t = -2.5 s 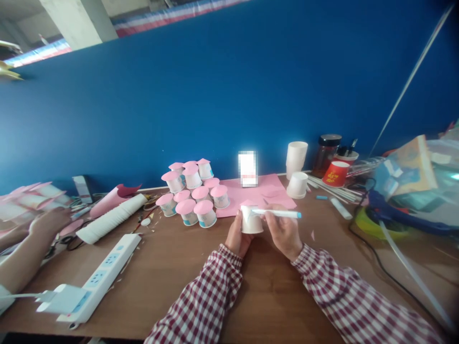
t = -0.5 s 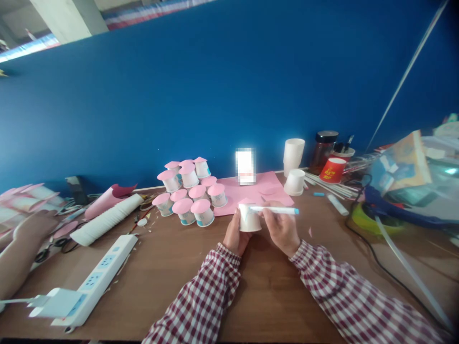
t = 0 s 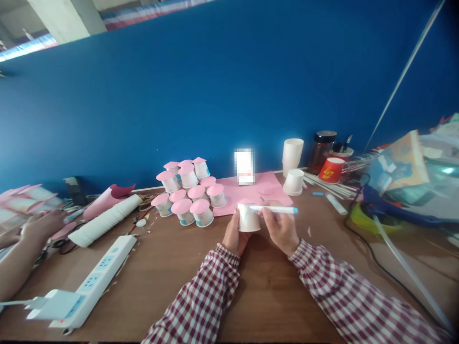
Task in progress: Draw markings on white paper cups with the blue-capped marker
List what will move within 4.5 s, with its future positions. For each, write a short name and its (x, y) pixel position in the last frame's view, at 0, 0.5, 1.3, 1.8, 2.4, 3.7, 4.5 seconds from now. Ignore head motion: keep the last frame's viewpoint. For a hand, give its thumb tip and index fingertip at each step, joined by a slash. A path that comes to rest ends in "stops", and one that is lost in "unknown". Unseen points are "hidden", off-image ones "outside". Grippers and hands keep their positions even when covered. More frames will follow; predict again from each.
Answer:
white marker with blue end: (274, 209) (275, 209) (274, 208) (274, 208) (275, 210) (271, 220) (269, 222)
right hand: (264, 209)/(261, 208) (265, 208)/(261, 207) (265, 208)/(262, 208) (265, 208)/(262, 211) (263, 210)/(262, 210) (258, 220)/(255, 216) (258, 220)/(253, 216)

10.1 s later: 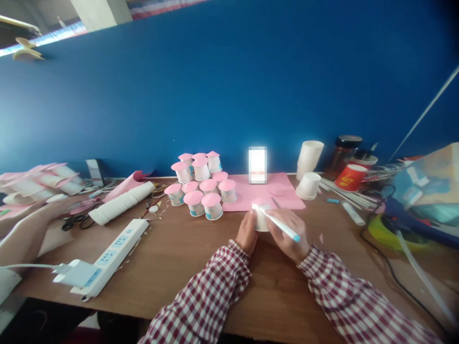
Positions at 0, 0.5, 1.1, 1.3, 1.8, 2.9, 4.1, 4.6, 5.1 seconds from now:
white marker with blue end: (280, 225) (281, 224) (279, 223) (279, 224) (279, 224) (283, 222) (292, 217) (284, 220) (284, 220)
right hand: (269, 220)/(266, 214) (270, 221)/(266, 213) (270, 220)/(266, 213) (269, 221)/(265, 213) (269, 221)/(265, 214) (272, 218)/(268, 213) (278, 213)/(276, 209) (272, 217)/(270, 212) (272, 218)/(269, 213)

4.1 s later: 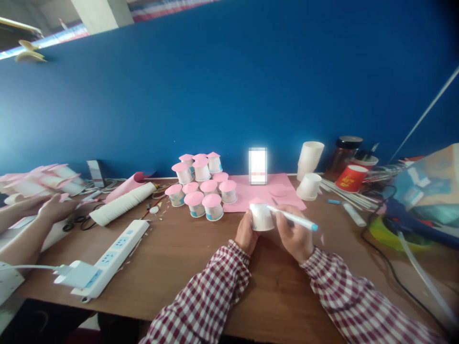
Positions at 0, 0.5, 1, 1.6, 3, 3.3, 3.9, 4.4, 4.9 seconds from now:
white marker with blue end: (293, 218) (285, 220) (285, 221) (286, 219) (288, 219) (288, 218) (286, 226) (281, 230) (281, 227)
right hand: (279, 214)/(277, 210) (273, 218)/(271, 213) (273, 219)/(270, 214) (274, 217)/(271, 212) (275, 215)/(273, 211) (275, 215)/(273, 211) (272, 221)/(269, 218) stops

